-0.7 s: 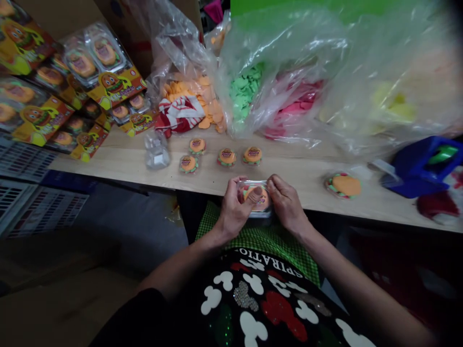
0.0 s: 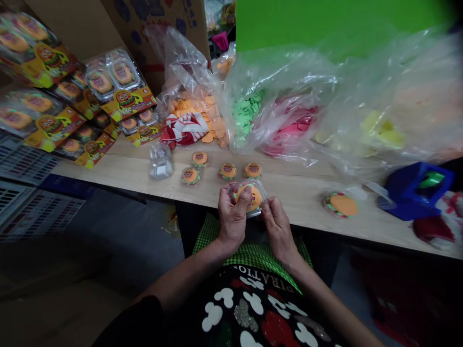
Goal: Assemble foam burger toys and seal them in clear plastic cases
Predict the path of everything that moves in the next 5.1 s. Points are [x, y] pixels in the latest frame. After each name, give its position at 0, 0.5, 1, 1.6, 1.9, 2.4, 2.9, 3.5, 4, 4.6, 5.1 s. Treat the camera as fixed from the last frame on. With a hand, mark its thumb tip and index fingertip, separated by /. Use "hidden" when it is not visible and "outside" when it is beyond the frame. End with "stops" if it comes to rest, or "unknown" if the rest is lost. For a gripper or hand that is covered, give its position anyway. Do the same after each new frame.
foam burger in clear case: [249, 198] [259, 203] [264, 202] [269, 196] [290, 187] [291, 179] stops
foam burger in clear case: [341, 204] [341, 204] [341, 204] [341, 204] [341, 204] [341, 204] [341, 204] [325, 204] [298, 209] [281, 208] [277, 214]
left hand: [247, 187]/[239, 185] [274, 209]/[262, 198] [259, 192]/[257, 192] [257, 200]/[254, 204] [271, 199]/[269, 200] unknown
right hand: [263, 204]/[264, 215] [266, 186]/[263, 197] [267, 183]/[268, 192] [273, 181]/[275, 189] [295, 173]/[297, 181] [318, 163]/[312, 164] [362, 191]/[364, 185] [346, 204]/[341, 191] [311, 210]/[312, 188] [293, 191]/[286, 196] [283, 193]/[277, 200]

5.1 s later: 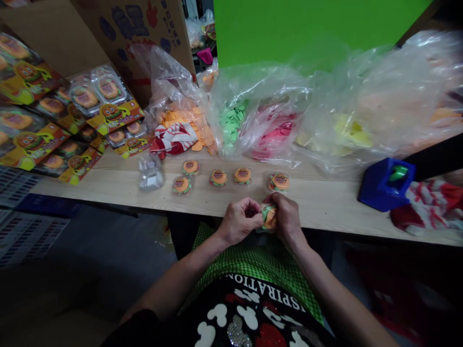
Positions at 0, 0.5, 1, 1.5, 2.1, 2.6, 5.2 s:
foam burger in clear case: [268, 217] [263, 210] [253, 203] [250, 210] [240, 197] [255, 261] [275, 199]
left hand: [265, 217]/[261, 214] [254, 216]/[253, 215] [261, 210]/[251, 195] [257, 208]/[250, 197] [243, 196]/[232, 190] [261, 260]/[254, 246] [271, 205]/[274, 197]
right hand: [272, 196]/[267, 203] [272, 192]/[266, 199] [269, 189]/[263, 196] [263, 196]/[266, 207] [260, 199]/[263, 212] [254, 242]/[261, 251] unknown

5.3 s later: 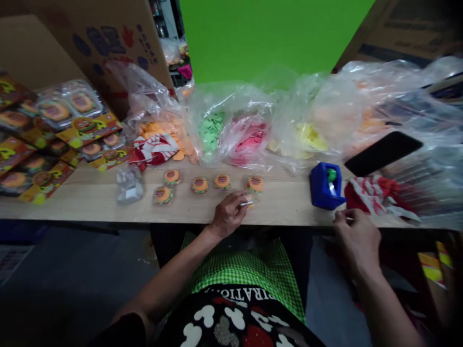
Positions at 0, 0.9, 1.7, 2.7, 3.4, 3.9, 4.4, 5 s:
foam burger in clear case: [255, 184] [255, 184] [255, 184] [259, 200] [258, 198] [261, 194] [265, 190] [265, 190]
foam burger in clear case: [246, 201] [246, 201] [289, 198] [290, 193] stops
small foam burger in clear case: [222, 181] [222, 181] [222, 181] [222, 181] [222, 181] [222, 181] [226, 182] [234, 195]
left hand: [247, 206]/[252, 203] [243, 208]/[252, 202] [281, 213]/[295, 207] [253, 203]/[257, 195] [251, 202]/[261, 198] [255, 207]/[268, 203] [224, 190]/[229, 183] [237, 199]/[239, 196]
right hand: [330, 210]/[334, 216] [251, 205]/[249, 192] [335, 189]/[335, 195] [260, 200]/[262, 186] [257, 199]/[259, 187] [281, 198]/[280, 188] unknown

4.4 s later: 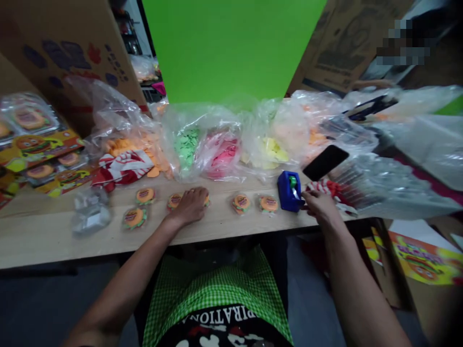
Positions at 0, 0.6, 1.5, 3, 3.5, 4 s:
small foam burger in clear case: [203, 198] [212, 211] [211, 212] [213, 204] [213, 197] [213, 197]
small foam burger in clear case: [175, 201] [175, 201] [175, 201] [175, 201] [177, 200] [194, 211]
left hand: [202, 206]/[206, 198] [214, 214]/[217, 211] [213, 217]/[214, 206] [211, 216]/[223, 210] [186, 212]/[190, 204] [197, 213]/[197, 205]

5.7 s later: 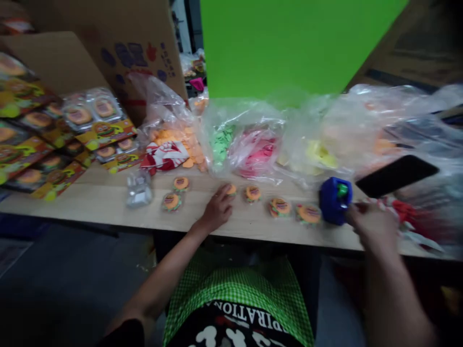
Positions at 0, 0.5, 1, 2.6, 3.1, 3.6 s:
small foam burger in clear case: [171, 201] [173, 203] [221, 214] [255, 206] [250, 204] [250, 204]
small foam burger in clear case: [181, 183] [181, 183] [181, 183] [181, 183] [182, 185] [228, 211]
left hand: [230, 205]/[237, 199] [173, 212]/[174, 202] [223, 219]/[224, 208] [248, 225]/[259, 214] [182, 195]/[184, 183] [230, 214]/[232, 208]

